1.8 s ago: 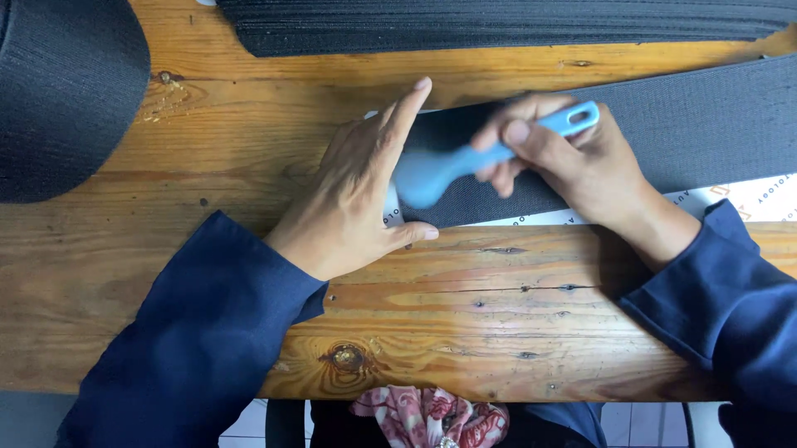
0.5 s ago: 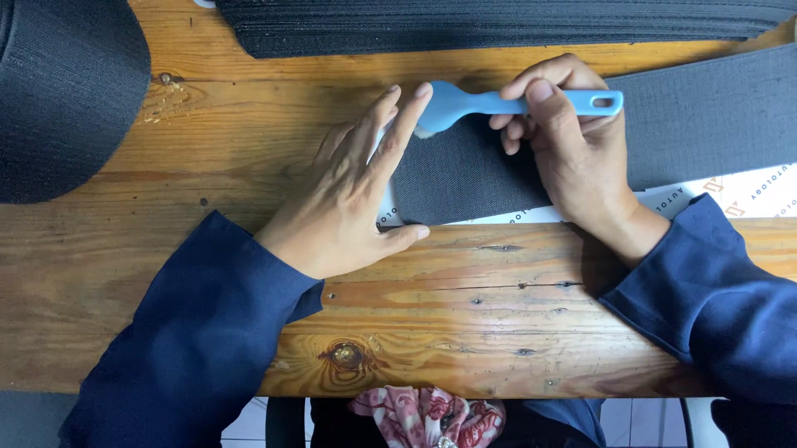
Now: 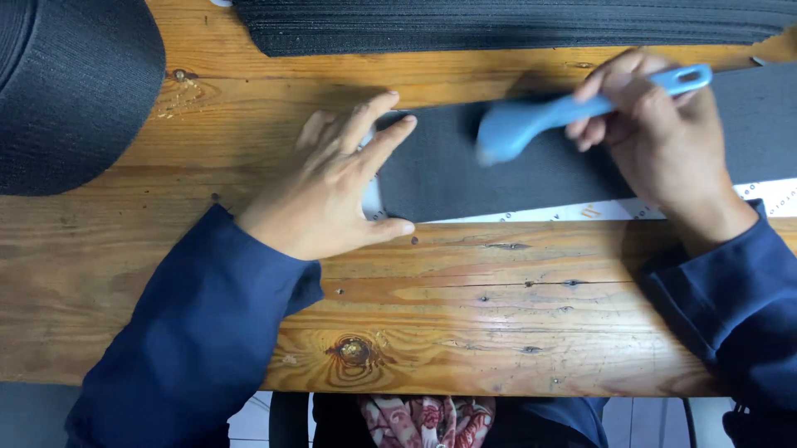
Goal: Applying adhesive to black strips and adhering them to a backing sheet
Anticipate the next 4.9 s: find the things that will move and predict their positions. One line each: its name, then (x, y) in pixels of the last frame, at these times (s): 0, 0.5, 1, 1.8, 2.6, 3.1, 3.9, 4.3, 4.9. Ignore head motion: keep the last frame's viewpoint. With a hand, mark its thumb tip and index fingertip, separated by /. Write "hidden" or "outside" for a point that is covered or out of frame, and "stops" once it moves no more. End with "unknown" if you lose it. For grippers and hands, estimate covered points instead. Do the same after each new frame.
light blue plastic brush: (585, 107) (547, 141) (699, 108) outside outside outside outside outside outside
black textured strip: (623, 149) (561, 112) (533, 132) (525, 139) (527, 142) (515, 120) (490, 192) (504, 193) (504, 202)
white printed backing sheet: (610, 210) (610, 210) (610, 210) (610, 210) (610, 210) (610, 210) (610, 210) (610, 210) (528, 143)
left hand: (405, 230)/(409, 124) (387, 203)/(350, 73) (353, 194)/(360, 109) (325, 210)/(331, 78) (312, 104)/(309, 68) (286, 81)/(284, 60) (293, 139)/(306, 113) (303, 173)/(314, 145) (307, 181)/(309, 148)
right hand: (614, 73)/(599, 96) (572, 128)/(544, 133) (726, 77)/(690, 95) (782, 77)/(791, 63) (762, 129)/outside (753, 145)/(787, 50) (792, 198)/(723, 76) (688, 192)/(666, 116) (649, 211)/(655, 105)

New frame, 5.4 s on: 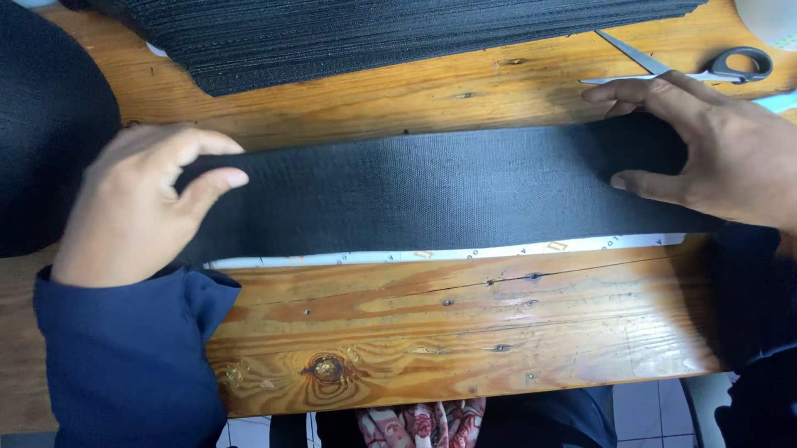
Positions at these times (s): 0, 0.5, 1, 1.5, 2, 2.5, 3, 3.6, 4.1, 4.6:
black textured strip: (448, 190) (431, 103) (434, 115) (453, 87) (447, 94) (443, 97) (443, 99) (436, 119) (433, 103) (443, 134)
white printed backing sheet: (442, 255) (438, 188) (434, 111) (453, 46) (437, 55) (433, 60) (441, 63) (436, 79) (419, 60) (590, 185)
left hand: (242, 172)/(232, 155) (84, 103)/(76, 105) (181, 115)/(153, 110) (184, 114)/(164, 99) (192, 124)/(173, 108) (173, 118)/(164, 140) (148, 109)/(157, 126) (141, 109)/(150, 127) (131, 102)/(146, 130) (131, 132)/(98, 194)
right hand: (619, 183)/(597, 91) (738, 82)/(719, 52) (671, 122)/(700, 100) (705, 87)/(732, 69) (711, 82)/(705, 33) (710, 82)/(704, 46) (742, 69)/(726, 35) (739, 84)/(741, 65) unknown

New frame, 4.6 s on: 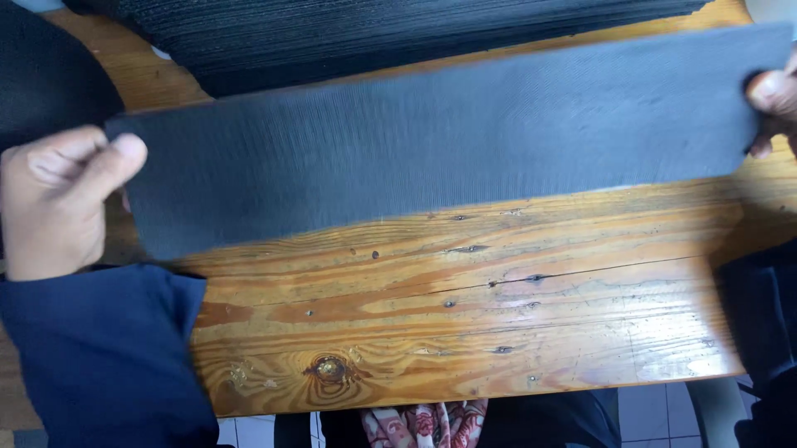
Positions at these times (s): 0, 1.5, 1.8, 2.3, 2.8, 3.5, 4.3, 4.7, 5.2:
black textured strip: (448, 137) (379, 175) (373, 180) (430, 157) (418, 151) (432, 175) (431, 152) stops
white printed backing sheet: (598, 189) (366, 202) stops
left hand: (139, 138)/(108, 200) (472, 213)/(471, 148) (480, 220)/(484, 159) (407, 222)/(423, 109) (392, 200)/(390, 128) (419, 223)/(424, 149) (330, 202)/(324, 121) (318, 195)/(297, 126) (321, 191)/(293, 134)
right hand: (747, 95)/(755, 96) (622, 227)/(604, 113) (601, 210)/(591, 136) (664, 122)/(668, 104) (561, 183)/(581, 90) (547, 211)/(519, 141) (553, 169)/(548, 142) (565, 159)/(555, 119) (563, 145)/(581, 95)

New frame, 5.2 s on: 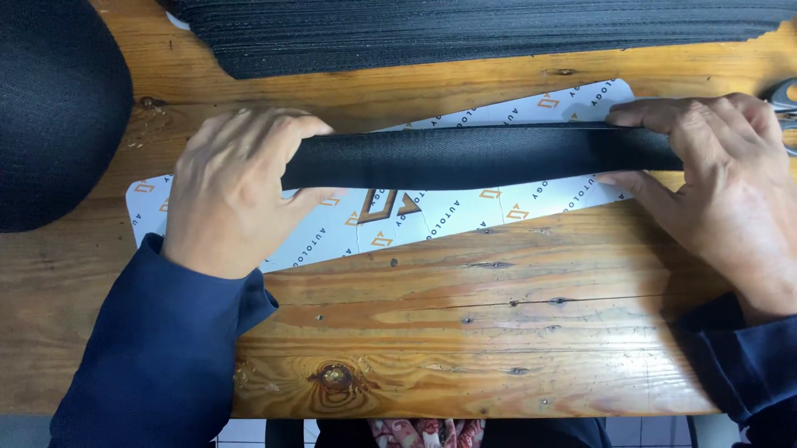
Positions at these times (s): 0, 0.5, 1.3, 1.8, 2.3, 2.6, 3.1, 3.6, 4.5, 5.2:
black textured strip: (461, 158) (463, 158) (461, 159) (460, 161) (485, 160) (440, 194) (477, 162) (470, 158) (463, 163) (463, 165)
white printed backing sheet: (389, 208) (389, 208) (389, 208) (389, 208) (414, 204) (416, 151) (466, 116) (463, 126) stops
left hand: (340, 191)/(319, 130) (343, 193)/(314, 133) (340, 192)/(312, 147) (342, 184)/(316, 156) (364, 195)/(336, 148) (319, 236)/(286, 171) (356, 195)/(321, 138) (348, 187)/(315, 148) (346, 182)/(307, 157) (347, 186)/(308, 158)
right hand: (601, 167)/(628, 117) (597, 173)/(621, 118) (599, 172)/(614, 131) (609, 169)/(616, 137) (633, 168)/(648, 129) (586, 198)/(596, 153) (622, 177)/(636, 123) (607, 173)/(617, 129) (611, 170)/(625, 137) (614, 168)/(624, 142)

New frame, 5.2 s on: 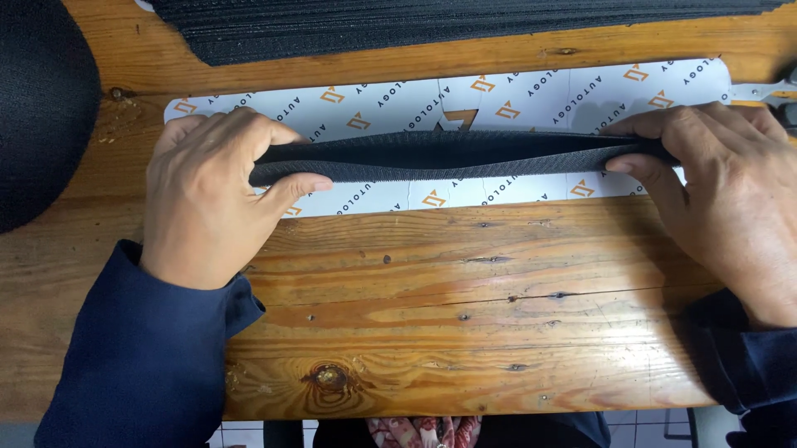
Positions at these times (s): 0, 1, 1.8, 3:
left hand: (332, 179)/(288, 150) (309, 183)/(296, 108) (340, 184)/(288, 108) (334, 180)/(291, 138)
right hand: (614, 154)/(625, 126) (590, 168)/(623, 89) (634, 159)/(654, 92) (605, 154)/(627, 116)

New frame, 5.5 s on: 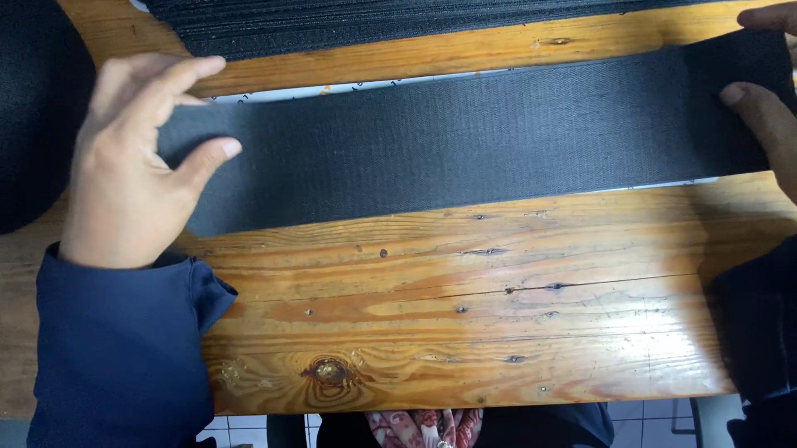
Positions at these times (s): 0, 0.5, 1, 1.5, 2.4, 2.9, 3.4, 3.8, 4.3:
black textured strip: (473, 139) (448, 133) (439, 126) (437, 129) (437, 129) (437, 122) (436, 123) (442, 129) (446, 130)
left hand: (231, 138)/(213, 63) (303, 238)/(299, 129) (304, 232)/(299, 105) (310, 227)/(295, 97) (311, 202)/(290, 97) (311, 203)/(286, 90) (310, 200)/(252, 57) (305, 167)/(261, 119) (301, 154)/(279, 108)
right hand: (730, 90)/(745, 26) (722, 97)/(728, 43) (711, 97)/(723, 80) (689, 140)/(715, 110) (669, 154)/(684, 132) (682, 166)/(678, 132) (691, 148)/(692, 131) (648, 170)/(696, 42) (643, 150)/(637, 77)

